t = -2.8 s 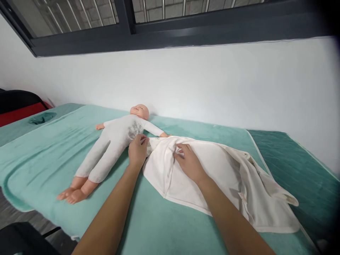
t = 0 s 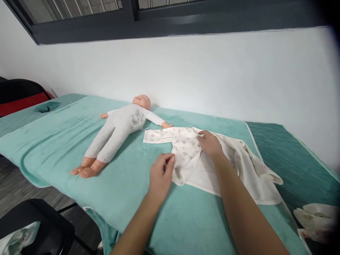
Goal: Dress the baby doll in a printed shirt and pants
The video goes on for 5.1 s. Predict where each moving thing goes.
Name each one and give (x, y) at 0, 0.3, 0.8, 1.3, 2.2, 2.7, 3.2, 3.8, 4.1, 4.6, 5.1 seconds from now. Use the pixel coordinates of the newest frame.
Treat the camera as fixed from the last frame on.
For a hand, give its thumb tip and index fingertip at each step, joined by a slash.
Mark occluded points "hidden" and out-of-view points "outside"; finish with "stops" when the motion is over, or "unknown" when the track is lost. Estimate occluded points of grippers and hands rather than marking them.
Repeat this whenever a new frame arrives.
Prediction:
white printed baby shirt: (211, 161) (211, 162) (211, 161) (212, 162) (209, 160) (207, 159) (204, 156) (205, 156) (210, 158) (199, 155) (197, 154)
left hand: (173, 158)/(175, 157) (168, 146)/(170, 137) (166, 151)/(170, 148) (186, 178)/(192, 175) (176, 167)/(178, 167) (203, 175)/(205, 175) (245, 168)/(241, 162) (241, 162)/(241, 159) (228, 146)/(229, 147) (230, 157)/(223, 146) (215, 145)/(219, 146)
right hand: (200, 137)/(198, 135) (199, 137)/(198, 135) (199, 137)/(197, 135) (199, 139)/(198, 135) (173, 143)/(174, 133) (251, 151)/(256, 147) (254, 151)/(249, 150) (253, 152)/(257, 156) (260, 164)/(244, 156) (243, 153)/(237, 151) (250, 154)/(248, 148)

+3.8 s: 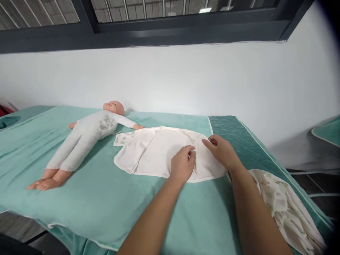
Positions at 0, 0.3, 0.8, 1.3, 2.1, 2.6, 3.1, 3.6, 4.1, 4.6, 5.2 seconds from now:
left hand: (193, 152)/(195, 149) (179, 139)/(184, 141) (184, 149)/(181, 140) (172, 140)/(178, 140) (171, 140)/(184, 142) (172, 139)/(185, 142) (178, 141)/(182, 138) (179, 141)/(182, 137) (182, 143)/(180, 135) (190, 147)/(191, 139) (215, 176)/(211, 169)
right hand: (203, 142)/(207, 145) (196, 149)/(189, 146) (200, 144)/(196, 143) (206, 144)/(206, 140) (222, 145)/(232, 149) (232, 144)/(230, 136) (231, 148)/(228, 139) (203, 144)/(207, 138) (207, 136)/(207, 132) (193, 131)/(194, 128) (201, 137)/(202, 133)

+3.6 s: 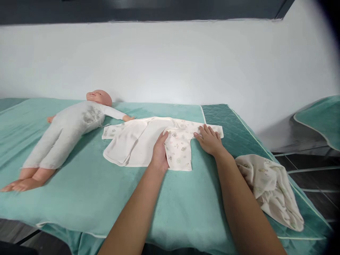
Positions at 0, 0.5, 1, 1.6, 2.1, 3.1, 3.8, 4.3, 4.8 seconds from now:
left hand: (170, 132)/(174, 127) (173, 133)/(171, 126) (182, 136)/(183, 129) (206, 163)/(203, 157) (203, 164)/(202, 164) (196, 154)/(197, 155) (200, 163)/(207, 156) (208, 161)/(203, 158) (213, 165)/(206, 164)
right hand: (195, 133)/(199, 127) (198, 125)/(198, 121) (185, 121)/(185, 117) (192, 126)/(194, 123) (194, 122)/(192, 119) (197, 124)/(197, 121) stops

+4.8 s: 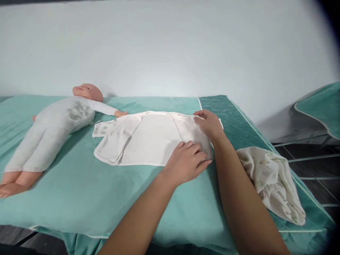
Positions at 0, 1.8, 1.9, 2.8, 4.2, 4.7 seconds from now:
baby doll with white cloth body: (63, 116) (58, 122) (65, 122) (152, 124) (167, 130) (165, 129)
white printed baby shirt: (155, 138) (155, 148) (155, 148) (155, 148) (147, 146) (143, 146)
left hand: (211, 161)/(203, 160) (27, 128)/(53, 135) (32, 127)/(57, 136) (135, 135)/(144, 131) (111, 124)/(109, 125) (116, 121)/(119, 124)

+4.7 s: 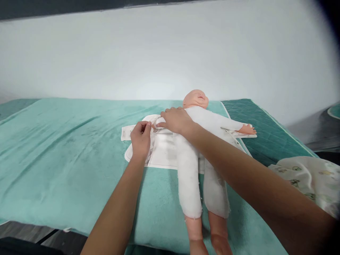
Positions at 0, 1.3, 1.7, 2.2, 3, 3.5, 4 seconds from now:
baby doll with white cloth body: (198, 132) (191, 129) (185, 130) (186, 128) (185, 131) stops
white printed baby shirt: (171, 149) (164, 149) (181, 149) (184, 152) (195, 145) (178, 138) (181, 139)
left hand: (150, 123)/(151, 126) (150, 126)/(150, 125) (155, 127)/(153, 122) (161, 118)/(161, 120) (216, 128)/(219, 132) (179, 160)/(179, 163) (183, 126)/(182, 119)
right hand: (158, 124)/(164, 120) (211, 112)/(207, 114) (204, 117)/(201, 116) (204, 118)/(201, 118) (202, 123)/(197, 118) (201, 123)/(197, 119) (211, 116)/(207, 120)

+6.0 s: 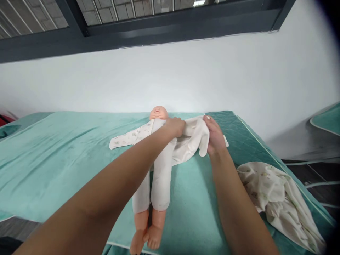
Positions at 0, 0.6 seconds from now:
white printed baby shirt: (182, 145) (167, 142)
left hand: (180, 134)/(183, 128) (173, 125)/(178, 118)
right hand: (204, 117)/(197, 118) (171, 141)/(165, 131)

